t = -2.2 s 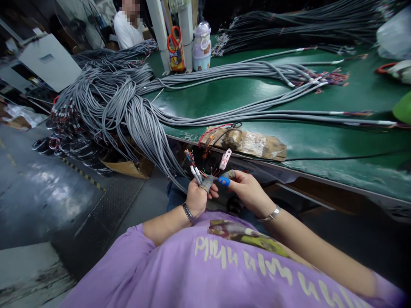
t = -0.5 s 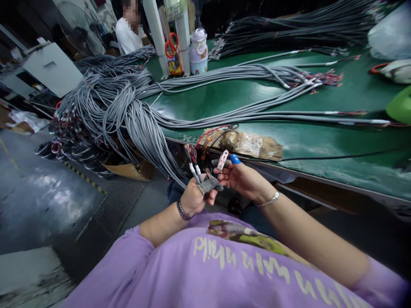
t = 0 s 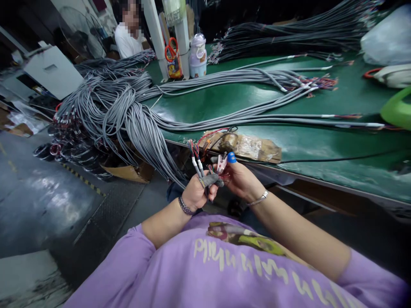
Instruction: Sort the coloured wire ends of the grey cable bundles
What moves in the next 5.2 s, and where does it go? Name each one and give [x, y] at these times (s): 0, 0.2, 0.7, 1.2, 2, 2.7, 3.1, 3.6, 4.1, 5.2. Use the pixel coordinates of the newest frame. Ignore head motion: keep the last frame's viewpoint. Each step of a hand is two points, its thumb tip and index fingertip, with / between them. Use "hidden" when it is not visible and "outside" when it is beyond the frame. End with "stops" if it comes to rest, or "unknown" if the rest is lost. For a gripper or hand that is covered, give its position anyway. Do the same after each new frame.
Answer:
grey cable bundle with coloured wire ends: [198, 170] [201, 170] [199, 179] [199, 174] [195, 178] [200, 176] [198, 177] [202, 184] [202, 183] [200, 177]
left hand: [218, 174]/[215, 182] [220, 176]/[215, 183] [219, 180]/[215, 188] [218, 174]/[215, 183] [214, 175]/[213, 185] [217, 174]/[216, 183] [215, 175]/[215, 183] [217, 183]/[215, 192] [219, 184]/[217, 192] [218, 174]/[217, 185]
right hand: [229, 152]/[219, 165] [228, 151]/[219, 163] [225, 153]/[218, 163] [228, 152]/[218, 164] [227, 153]/[219, 161] [226, 151]/[219, 159] [229, 152]/[220, 160] [221, 177]/[223, 181] [226, 172]/[223, 178] [234, 151]/[222, 162]

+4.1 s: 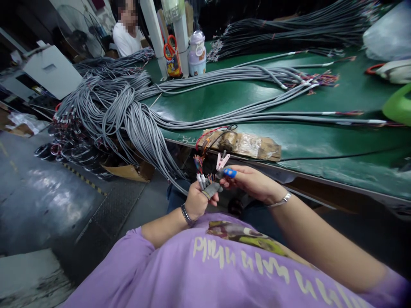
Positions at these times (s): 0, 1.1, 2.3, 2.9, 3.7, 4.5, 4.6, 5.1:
grey cable bundle with coloured wire ends: [202, 181] [199, 176] [190, 178] [196, 176] [209, 186] [205, 186] [203, 185] [197, 185]
left hand: [219, 183]/[217, 191] [217, 173]/[216, 183] [212, 181]/[212, 177] [215, 178]/[215, 176] [224, 195]/[224, 196] [218, 187]/[219, 183] [216, 187]/[217, 187] [214, 187]/[213, 179]
right hand: [225, 170]/[222, 177] [233, 149]/[221, 161] [222, 158]/[222, 168] [230, 149]/[217, 161] [221, 184]/[219, 182] [226, 189]/[227, 191] [225, 189]/[226, 190] [222, 187]/[225, 189]

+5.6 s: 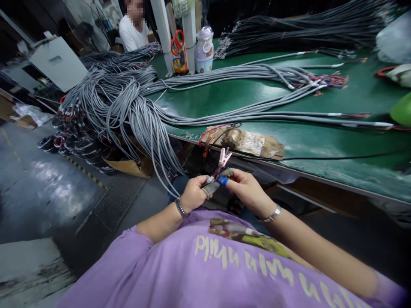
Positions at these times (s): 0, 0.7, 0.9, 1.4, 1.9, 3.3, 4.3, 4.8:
grey cable bundle with coloured wire ends: [209, 181] [205, 180] [207, 180] [200, 179] [208, 182] [208, 168] [205, 170] [205, 173]
left hand: [221, 185]/[215, 190] [218, 183]/[212, 184] [221, 186]/[215, 188] [214, 180]/[211, 185] [221, 186]/[214, 191] [220, 176]/[220, 181] [220, 176]/[215, 179] [223, 176]/[215, 182]
right hand: [218, 179]/[220, 181] [216, 180]/[217, 178] [214, 179]/[215, 181] [219, 178]/[218, 178] [216, 180]/[216, 182] [234, 151]/[223, 165] [235, 146]/[221, 159] [230, 148]/[220, 159]

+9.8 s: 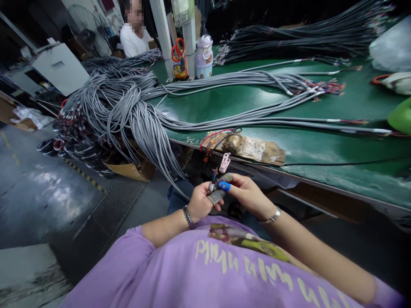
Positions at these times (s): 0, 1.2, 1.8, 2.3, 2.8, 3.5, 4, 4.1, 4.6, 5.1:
grey cable bundle with coloured wire ends: [211, 187] [203, 180] [206, 176] stops
left hand: [225, 191]/[219, 194] [220, 182]/[213, 187] [224, 178]/[217, 183] [225, 180]/[216, 185] [220, 181]/[213, 187] [222, 178]/[216, 185] [220, 177]/[215, 185] stops
right hand: [219, 184]/[219, 186] [233, 156]/[222, 169] [234, 152]/[223, 164] [237, 151]/[223, 162] [231, 152]/[223, 163] [233, 150]/[222, 161] [229, 155]/[223, 163] [229, 157]/[227, 165] [231, 151]/[222, 160] [237, 151]/[224, 163]

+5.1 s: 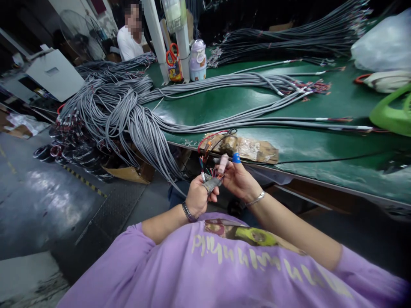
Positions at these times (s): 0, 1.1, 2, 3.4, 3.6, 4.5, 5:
grey cable bundle with coloured wire ends: [204, 178] [204, 187] [206, 187] [207, 179] stops
left hand: [218, 178]/[214, 183] [217, 189]/[213, 194] [220, 189]/[216, 194] [224, 179]/[220, 184] stops
right hand: [234, 152]/[222, 164] [218, 184]/[219, 182] [218, 185]/[217, 186] [230, 152]/[221, 162] stops

